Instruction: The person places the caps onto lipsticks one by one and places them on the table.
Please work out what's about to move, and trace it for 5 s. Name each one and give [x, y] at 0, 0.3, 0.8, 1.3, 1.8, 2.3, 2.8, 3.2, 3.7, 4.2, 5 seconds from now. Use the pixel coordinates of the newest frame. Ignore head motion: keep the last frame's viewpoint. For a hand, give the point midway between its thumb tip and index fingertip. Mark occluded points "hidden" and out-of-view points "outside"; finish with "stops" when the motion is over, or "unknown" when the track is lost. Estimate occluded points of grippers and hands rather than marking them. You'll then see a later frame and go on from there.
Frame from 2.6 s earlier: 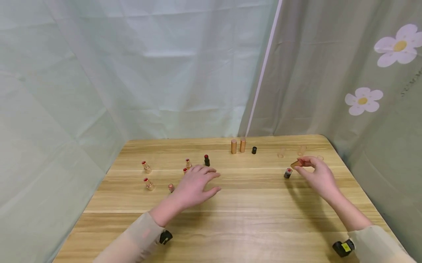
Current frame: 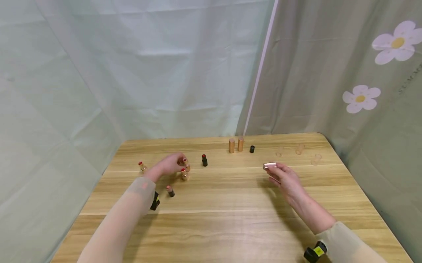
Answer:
rose-gold lipstick cap: [270, 166] [270, 166] [269, 166] [271, 166] [270, 166] [265, 169] [256, 169] [249, 171] [246, 172] [243, 173] [240, 174]
rose-gold lipstick: [187, 164] [184, 162] [181, 158] [185, 156] [200, 166] [217, 173] [225, 172] [229, 172] stops
left hand: [178, 166] [176, 164] [174, 161] [177, 162] [192, 168] [208, 177] [217, 175] [221, 175] [224, 176] stops
right hand: [262, 166] [262, 166] [262, 166] [264, 165] [263, 167] [257, 169] [248, 170] [242, 171] [239, 172] [236, 173] [234, 174]

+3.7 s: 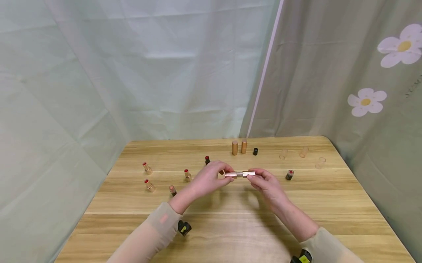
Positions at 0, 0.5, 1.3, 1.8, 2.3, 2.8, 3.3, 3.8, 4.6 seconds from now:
rose-gold lipstick cap: [249, 174] [246, 175] [243, 175] [241, 177] [239, 174] [228, 155] [228, 147] stops
rose-gold lipstick: [232, 175] [232, 175] [232, 176] [231, 179] [234, 177] [227, 159] [228, 153] stops
left hand: [226, 178] [227, 178] [228, 180] [232, 182] [229, 178] [221, 161] [220, 151] stops
right hand: [241, 174] [239, 174] [237, 176] [235, 177] [245, 174] [267, 172] [284, 173] [290, 177] [292, 179]

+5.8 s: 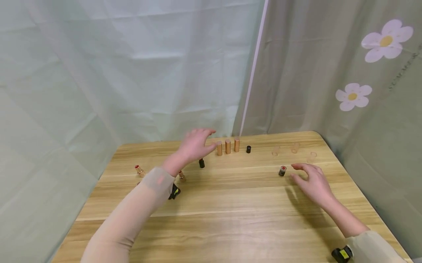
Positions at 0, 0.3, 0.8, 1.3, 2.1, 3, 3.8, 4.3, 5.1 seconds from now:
left hand: [210, 137] [216, 148] [222, 175] [226, 197] [227, 205] [224, 206] [215, 193] [191, 162] [192, 161]
right hand: [286, 170] [284, 168] [279, 168] [276, 170] [276, 171] [277, 171] [275, 170] stops

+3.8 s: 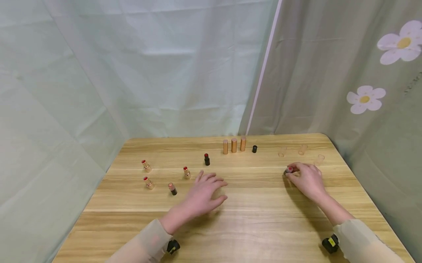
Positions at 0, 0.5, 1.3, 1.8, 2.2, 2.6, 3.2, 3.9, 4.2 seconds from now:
black lipstick with red tip: [207, 160] [207, 160] [207, 160] [207, 159] [207, 159] [207, 157] [201, 145] [215, 152] [221, 163]
left hand: [220, 191] [197, 159] [198, 158] [199, 161] [200, 162] [199, 159] [193, 148] [208, 154] [212, 166]

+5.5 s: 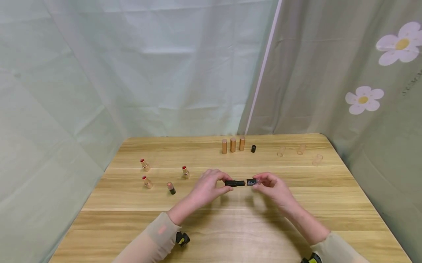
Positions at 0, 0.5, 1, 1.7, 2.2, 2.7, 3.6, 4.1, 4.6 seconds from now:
dark patterned cap with pink top: [253, 182] [247, 184] [244, 185] [243, 188] [241, 188] [238, 182] [208, 153] [206, 145] [211, 145]
black lipstick with red tip: [235, 183] [234, 184] [233, 185] [232, 188] [232, 191] [234, 186] [208, 159] [206, 152] [213, 152]
left hand: [225, 186] [227, 187] [227, 188] [228, 192] [230, 193] [228, 189] [202, 160] [199, 152] [204, 151]
right hand: [246, 183] [241, 185] [241, 186] [240, 190] [237, 187] [237, 181] [267, 174] [269, 174] [266, 178]

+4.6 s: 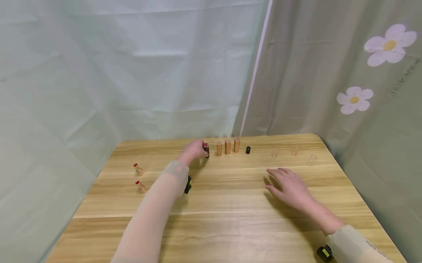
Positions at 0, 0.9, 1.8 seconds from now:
left hand: [199, 153] [202, 152] [192, 131]
right hand: [261, 179] [263, 180] [288, 165]

